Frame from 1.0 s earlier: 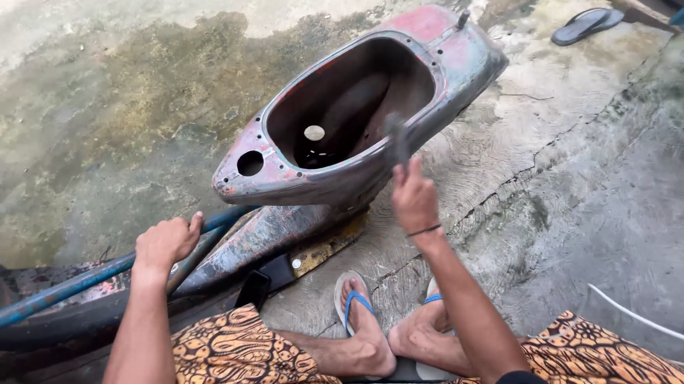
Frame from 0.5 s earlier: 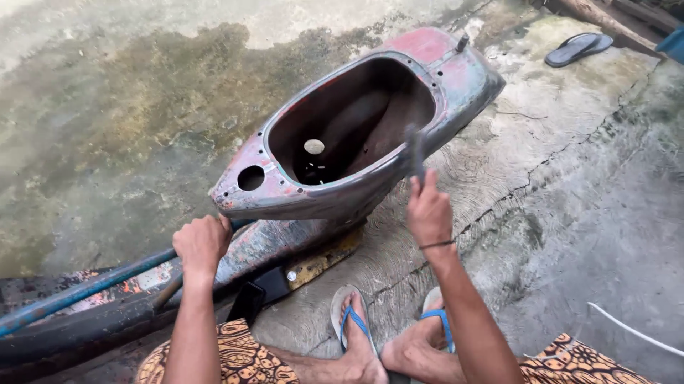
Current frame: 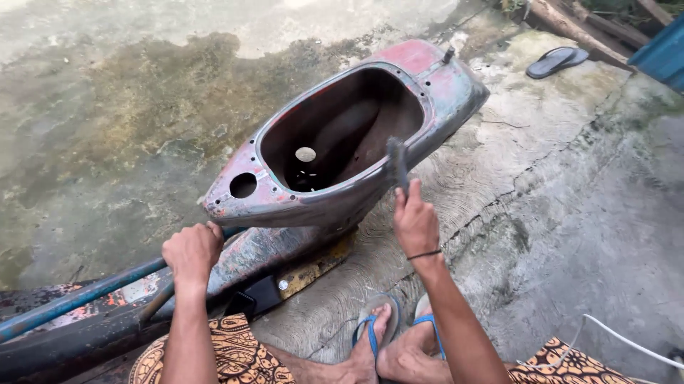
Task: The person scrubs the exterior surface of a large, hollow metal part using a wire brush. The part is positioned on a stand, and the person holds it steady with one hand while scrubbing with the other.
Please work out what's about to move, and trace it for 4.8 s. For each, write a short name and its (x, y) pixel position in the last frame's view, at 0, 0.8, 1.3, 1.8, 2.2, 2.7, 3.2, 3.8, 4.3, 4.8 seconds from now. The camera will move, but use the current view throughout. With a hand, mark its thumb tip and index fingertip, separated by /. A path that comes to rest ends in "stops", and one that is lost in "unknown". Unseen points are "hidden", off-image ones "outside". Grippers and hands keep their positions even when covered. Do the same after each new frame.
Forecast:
wire brush: (399, 166) (345, 201) (345, 196) (351, 195) (384, 170) (410, 161) (401, 159) (400, 163) (385, 171) (369, 182)
right hand: (395, 193)/(401, 190) (350, 226)/(361, 223) (354, 218)/(363, 224) (362, 214)/(371, 209) (388, 196)/(393, 189) (408, 185)/(414, 178) (406, 184)/(412, 184) (405, 187)/(411, 190) (393, 197)/(402, 193) (379, 209)/(386, 203)

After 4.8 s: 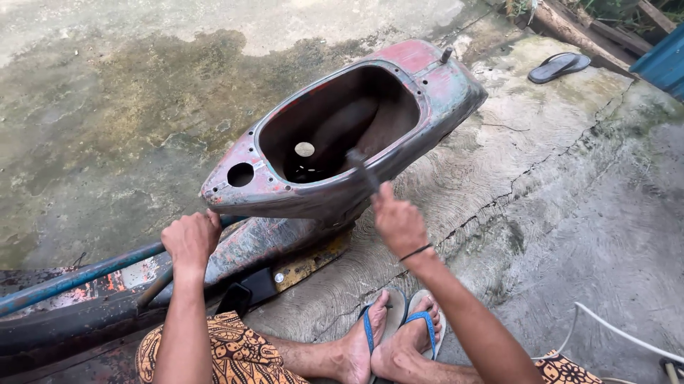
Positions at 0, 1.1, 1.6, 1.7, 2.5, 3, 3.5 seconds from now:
wire brush: (366, 174) (405, 154) (374, 169) (406, 150) (435, 133) (424, 141) (411, 148)
right hand: (374, 200)/(382, 196) (402, 176)/(409, 180) (382, 192)/(390, 191) (406, 175)/(413, 177) (431, 159)/(437, 160) (418, 166)/(426, 166) (417, 167)/(422, 174)

